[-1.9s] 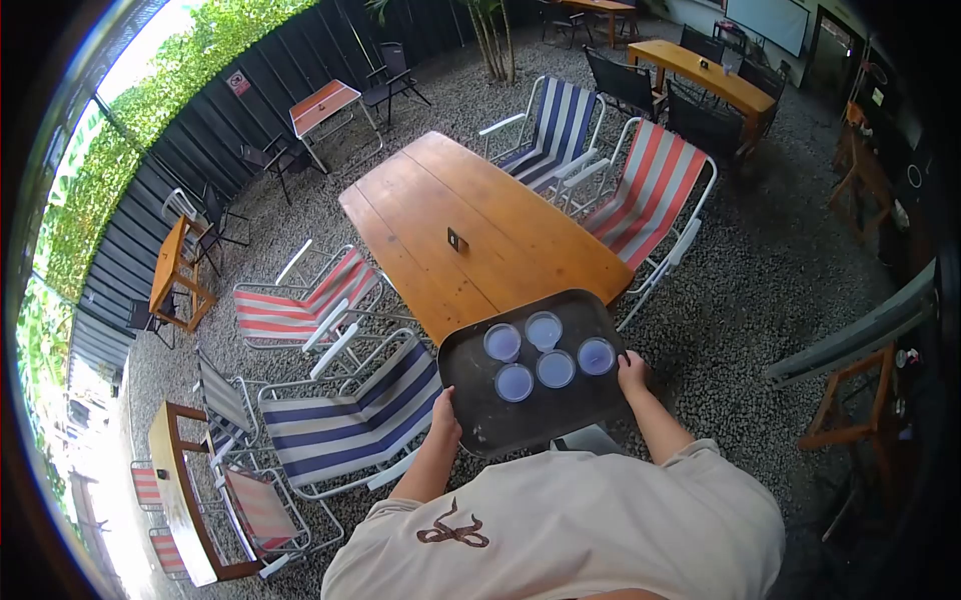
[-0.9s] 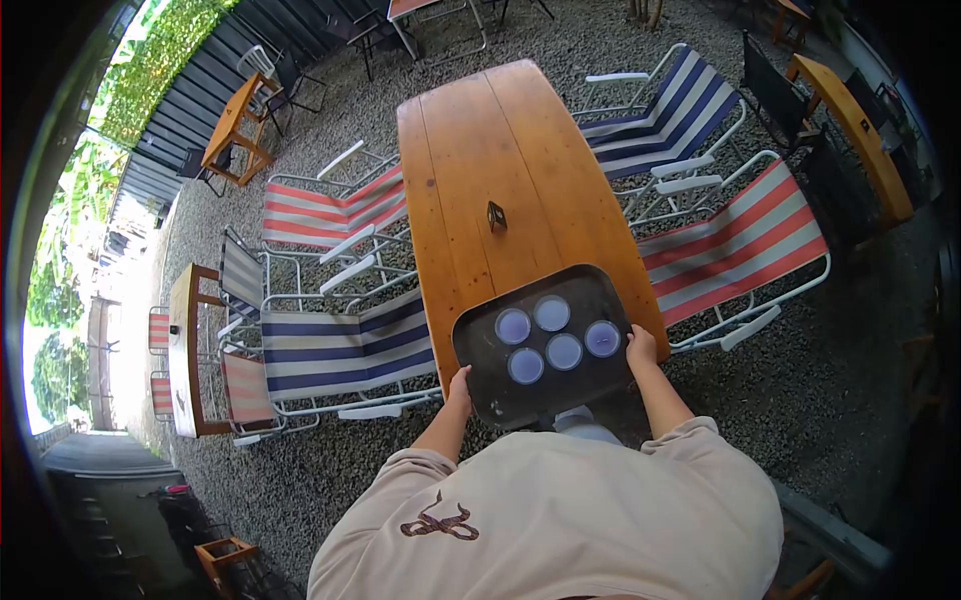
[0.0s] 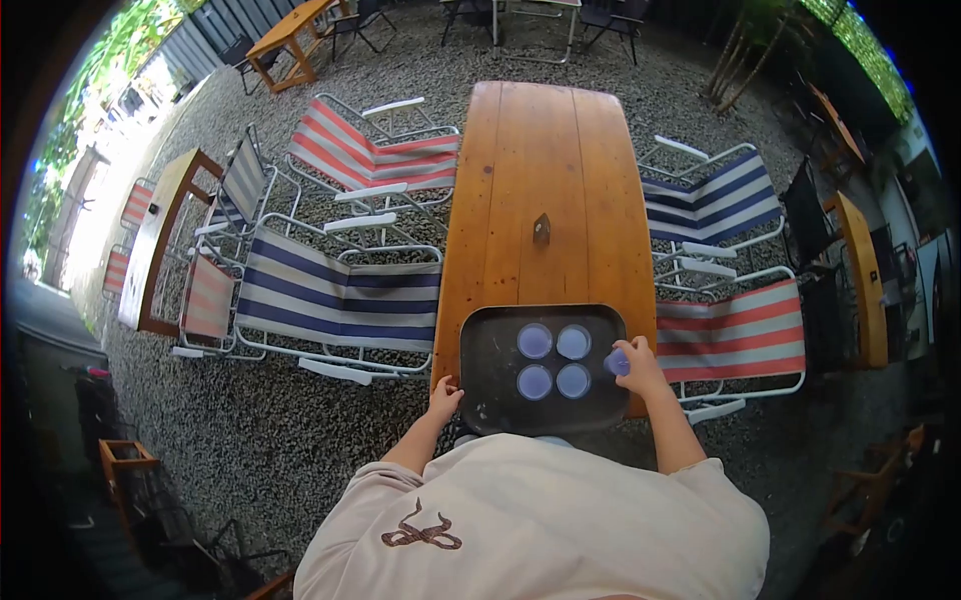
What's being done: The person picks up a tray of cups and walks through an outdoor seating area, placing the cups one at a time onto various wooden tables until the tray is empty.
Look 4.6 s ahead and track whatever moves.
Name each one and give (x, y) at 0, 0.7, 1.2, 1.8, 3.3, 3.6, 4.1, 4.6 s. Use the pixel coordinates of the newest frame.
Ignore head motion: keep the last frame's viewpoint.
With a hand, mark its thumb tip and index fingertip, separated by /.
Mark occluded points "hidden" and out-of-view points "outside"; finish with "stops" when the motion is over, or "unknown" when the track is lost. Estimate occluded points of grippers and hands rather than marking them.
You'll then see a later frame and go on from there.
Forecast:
dark serving tray: (544, 371) (544, 371) (544, 371) (541, 372) (226, 490) (185, 479) (158, 465) (135, 425)
plastic cup of purple drink: (619, 361) (595, 256) (603, 257) (603, 257) hidden hidden hidden hidden
plastic cup of purple drink: (574, 381) (574, 381) (574, 381) (570, 382) (200, 483) (163, 469) (139, 456) (119, 417)
plastic cup of purple drink: (574, 342) (574, 342) (574, 342) (568, 344) (185, 472) (150, 462) (132, 451) (116, 406)
plastic cup of purple drink: (535, 340) (535, 340) (535, 340) (527, 344) (198, 495) (164, 489) (143, 473) (122, 424)
plastic cup of purple drink: (535, 382) (535, 382) (535, 382) (529, 385) (218, 506) (180, 496) (153, 480) (130, 435)
left hand: (463, 392)/(450, 377) (464, 402)/(457, 391) (459, 385)/(456, 382) (465, 379)/(454, 374) (238, 552)/(235, 554) (198, 541)/(197, 543) (168, 516)/(168, 518) (135, 465)/(135, 465)
right hand: (623, 375)/(618, 346) (593, 268)/(595, 239) (627, 294)/(649, 281) (622, 358)/(627, 358) (207, 422)/(208, 415) (169, 416)/(169, 410) (143, 413)/(143, 409) (129, 383)/(130, 377)

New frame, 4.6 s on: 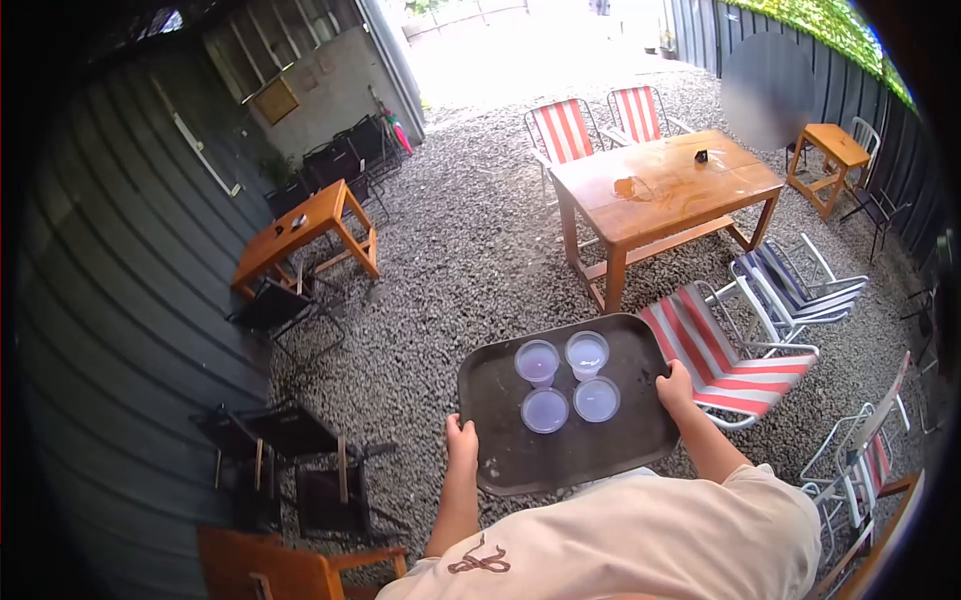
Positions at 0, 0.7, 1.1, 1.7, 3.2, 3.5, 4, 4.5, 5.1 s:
dark serving tray: (566, 403) (530, 239) (526, 209) (583, 197) (599, 193) stops
plastic cup of purple drink: (596, 399) (549, 240) (546, 214) (596, 209) (600, 186) (606, 199) (665, 179) stops
plastic cup of purple drink: (587, 354) (547, 209) (553, 188) (610, 192) (619, 182) (619, 182) (619, 182) (619, 182) (622, 194)
plastic cup of purple drink: (538, 363) (513, 213) (527, 184) (591, 180) (604, 167) (604, 167) (604, 167) (604, 167) (607, 181)
plastic cup of purple drink: (545, 409) (511, 243) (517, 208) (576, 197) (587, 173) (587, 173) (587, 173) (587, 173) (588, 184)
left hand: (469, 423)/(463, 416) (461, 242)/(461, 239) (474, 195)/(475, 195) (550, 172)/(548, 177) (576, 160)/(583, 152) (564, 160)/(569, 155) (549, 168)/(551, 163) (545, 176)/(547, 173) (569, 170)/(564, 178)
right hand: (662, 377)/(667, 370) (602, 231)/(608, 228) (589, 218)/(594, 217) (628, 224)/(634, 224) (590, 179)/(606, 168) (598, 187)/(612, 180) (655, 169)/(668, 163) (651, 165)/(671, 158) (638, 216)/(643, 219)

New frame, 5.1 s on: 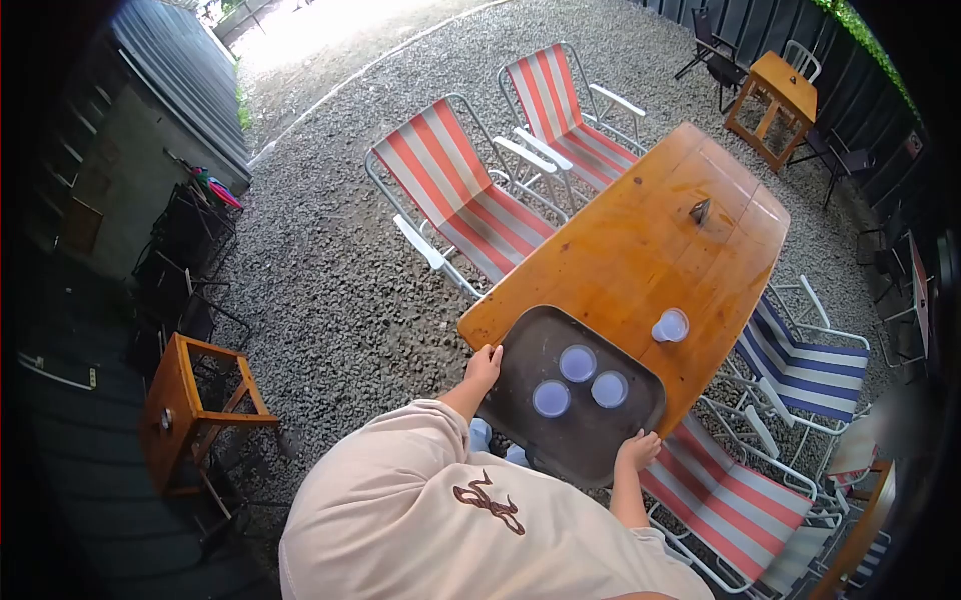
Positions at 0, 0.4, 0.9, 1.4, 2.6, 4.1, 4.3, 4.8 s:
dark serving tray: (571, 396) (532, 394) (353, 351) (252, 350) (164, 362) (179, 380) stops
plastic cup of purple drink: (610, 390) (569, 381) (375, 309) (245, 307) (157, 346) (154, 374) (159, 375) (148, 395)
plastic cup of purple drink: (578, 363) (527, 363) (341, 320) (233, 334) (155, 367) (164, 388) stops
plastic cup of purple drink: (551, 397) (507, 406) (342, 363) (243, 355) (160, 366) (168, 380) stops
left hand: (498, 348)/(492, 357) (445, 366)/(442, 375) (302, 379)/(301, 379) (229, 398)/(234, 398) (163, 404)/(167, 403) (186, 408)/(187, 417) stops
right hand: (643, 434)/(650, 438) (619, 414)/(628, 415) (433, 311)/(442, 305) (278, 278)/(282, 272) (163, 319)/(165, 315) (151, 369)/(145, 375) (155, 372)/(150, 379) (146, 396)/(140, 394)

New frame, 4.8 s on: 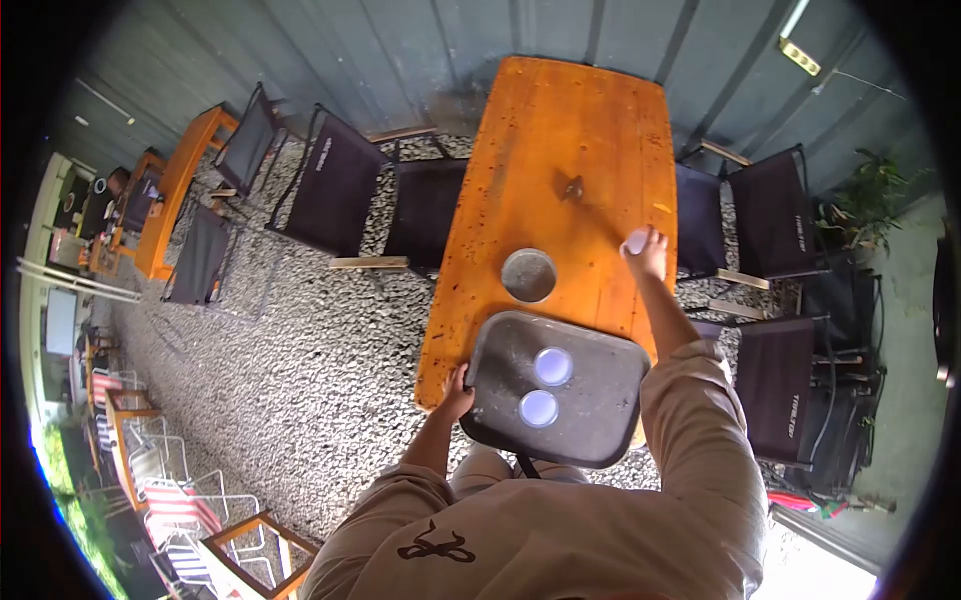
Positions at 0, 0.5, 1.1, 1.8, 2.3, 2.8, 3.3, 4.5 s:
dark serving tray: (554, 388) (554, 388) (552, 391) (480, 493) outside outside outside outside
plastic cup of purple drink: (553, 366) (553, 366) (554, 364) (443, 503) outside outside outside outside
plastic cup of purple drink: (538, 408) (538, 408) (537, 407) (482, 531) outside outside outside outside
left hand: (472, 389)/(464, 364) (472, 389)/(464, 364) (469, 391)/(463, 369) (449, 551)/(435, 545) outside outside outside outside
right hand: (626, 249)/(651, 227) (630, 283)/(668, 256) (626, 419)/(640, 420) (551, 455)/(549, 435) outside/(406, 599) outside outside outside

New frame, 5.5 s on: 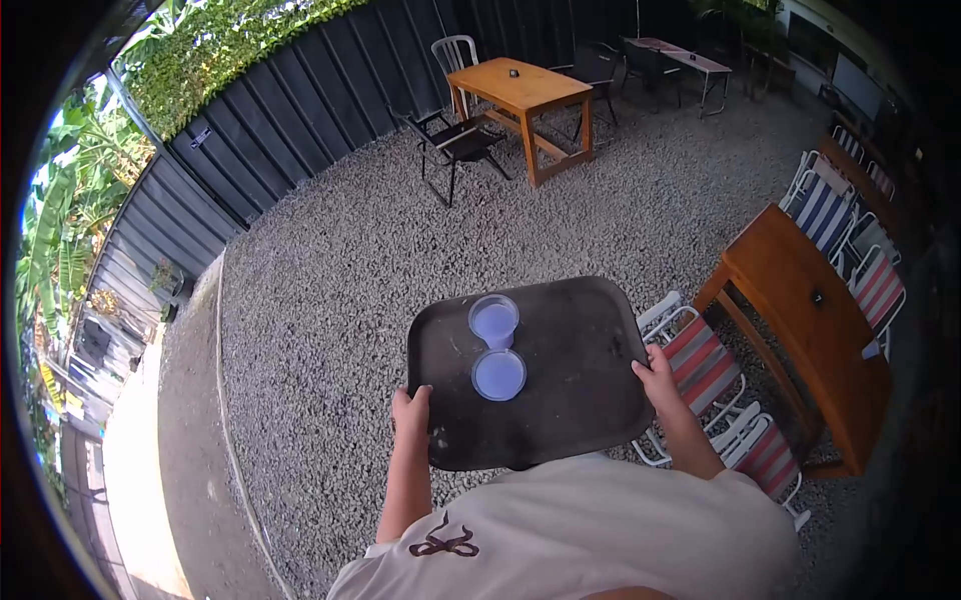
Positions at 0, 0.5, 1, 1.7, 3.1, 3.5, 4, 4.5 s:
dark serving tray: (530, 374) (524, 259) (525, 178) (591, 120) (599, 79) (576, 80) (558, 92) (555, 92)
plastic cup of purple drink: (494, 319) (489, 213) (509, 133) (581, 81) (587, 60) (563, 67) (545, 80) (544, 76)
plastic cup of purple drink: (499, 375) (494, 253) (504, 159) (576, 97) (590, 68) (570, 75) (554, 87) (554, 84)
left hand: (427, 390)/(413, 390) (436, 272)/(424, 279) (456, 170)/(445, 177) (538, 101)/(532, 105) (566, 73)/(559, 79) (550, 79)/(548, 84) (536, 90)/(533, 97) (536, 94)/(532, 101)
right hand: (634, 363)/(636, 353) (609, 242)/(610, 235) (591, 170)/(596, 166) (640, 116)/(645, 114) (632, 71)/(633, 71) (604, 74)/(605, 73) (583, 83)/(584, 81) (562, 72)/(561, 68)

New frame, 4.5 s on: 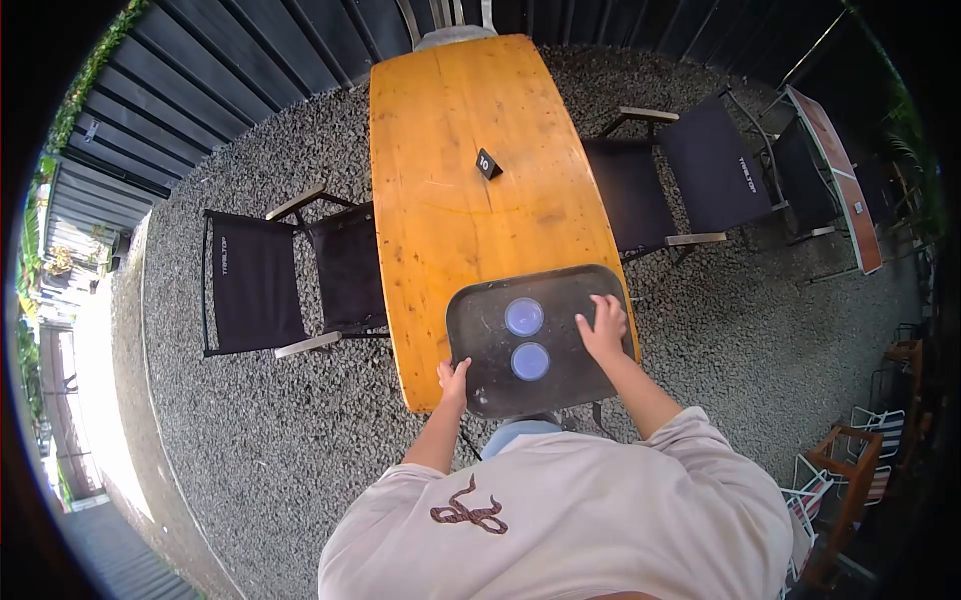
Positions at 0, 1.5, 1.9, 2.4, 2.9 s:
dark serving tray: (538, 340) (538, 344) (546, 341) (621, 368) (756, 451)
plastic cup of purple drink: (522, 316) (523, 233) stops
plastic cup of purple drink: (530, 361) (530, 361) (528, 362) (608, 389) (761, 454)
left hand: (469, 360)/(455, 360) (472, 363)/(449, 356) (475, 366)/(454, 356) (548, 370)/(532, 352) (738, 408)/(734, 395)
right hand: (585, 321)/(598, 301) (546, 242)/(558, 206) (625, 345)/(641, 332) (681, 401)/(684, 395) (758, 500)/(761, 494)

